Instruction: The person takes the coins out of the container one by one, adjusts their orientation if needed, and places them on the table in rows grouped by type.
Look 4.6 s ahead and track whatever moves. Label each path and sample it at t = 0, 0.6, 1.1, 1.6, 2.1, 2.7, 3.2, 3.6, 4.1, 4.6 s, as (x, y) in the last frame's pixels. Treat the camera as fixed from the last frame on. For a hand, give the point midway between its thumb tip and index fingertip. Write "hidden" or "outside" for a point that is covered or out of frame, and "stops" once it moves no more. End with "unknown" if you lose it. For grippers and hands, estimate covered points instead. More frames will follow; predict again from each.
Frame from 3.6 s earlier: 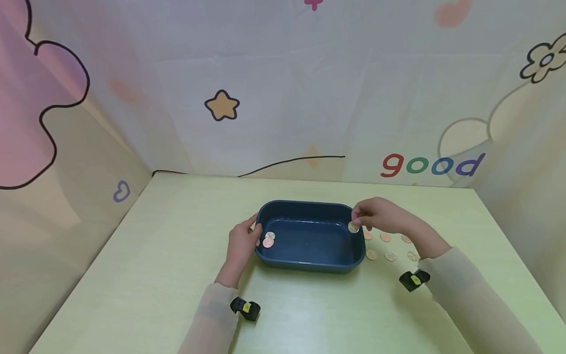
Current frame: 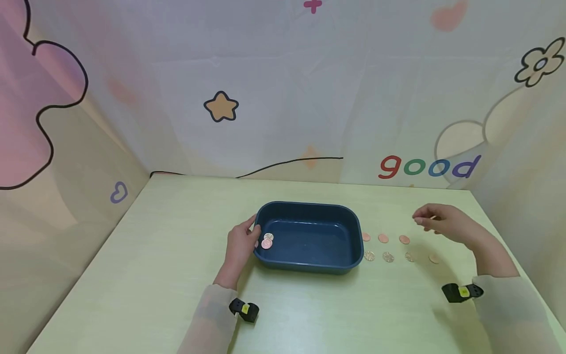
copper coin: (267, 244) (267, 244) (267, 244) (267, 244) (267, 244) (266, 243) (267, 243) (266, 241) (269, 238) (278, 220)
right hand: (408, 218) (350, 205) (309, 209) (286, 221) (273, 232) (271, 236) (272, 234) (271, 235) (274, 228) (282, 215)

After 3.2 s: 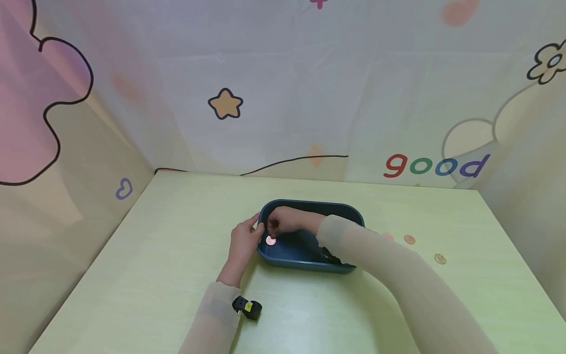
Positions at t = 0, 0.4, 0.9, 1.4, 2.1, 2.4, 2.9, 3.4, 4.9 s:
copper coin: (271, 241) (270, 239) (272, 236) (282, 219) (316, 214) (335, 217) (367, 219) (399, 225) hidden
right hand: (276, 232) (275, 233) (278, 227) (286, 213) (319, 209) (336, 211) (368, 214) (397, 219) unknown

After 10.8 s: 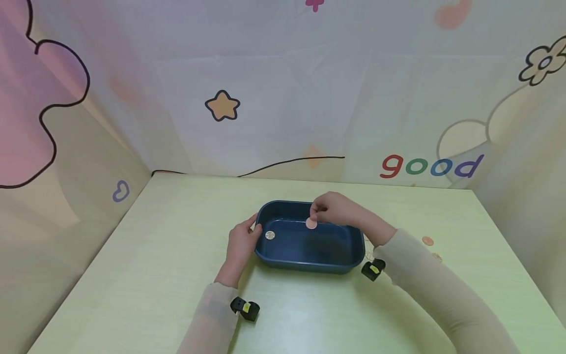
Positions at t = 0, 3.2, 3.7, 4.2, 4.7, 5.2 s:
copper coin: (311, 223) hidden hidden (449, 242) stops

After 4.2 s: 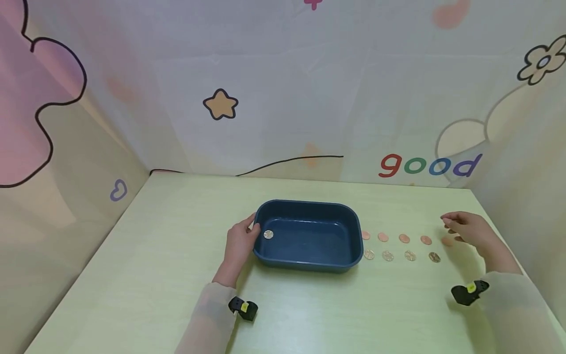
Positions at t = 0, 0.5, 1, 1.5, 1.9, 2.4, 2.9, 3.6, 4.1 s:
right hand: (436, 215) (402, 199) (364, 195) (329, 198) (306, 205) (287, 217) (277, 224) (272, 230) (279, 228)

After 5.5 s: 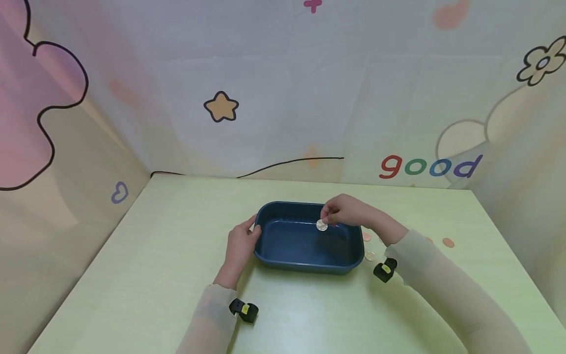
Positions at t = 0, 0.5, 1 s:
gold coin: (322, 225) (356, 226) hidden
right hand: (323, 219) (355, 220) unknown

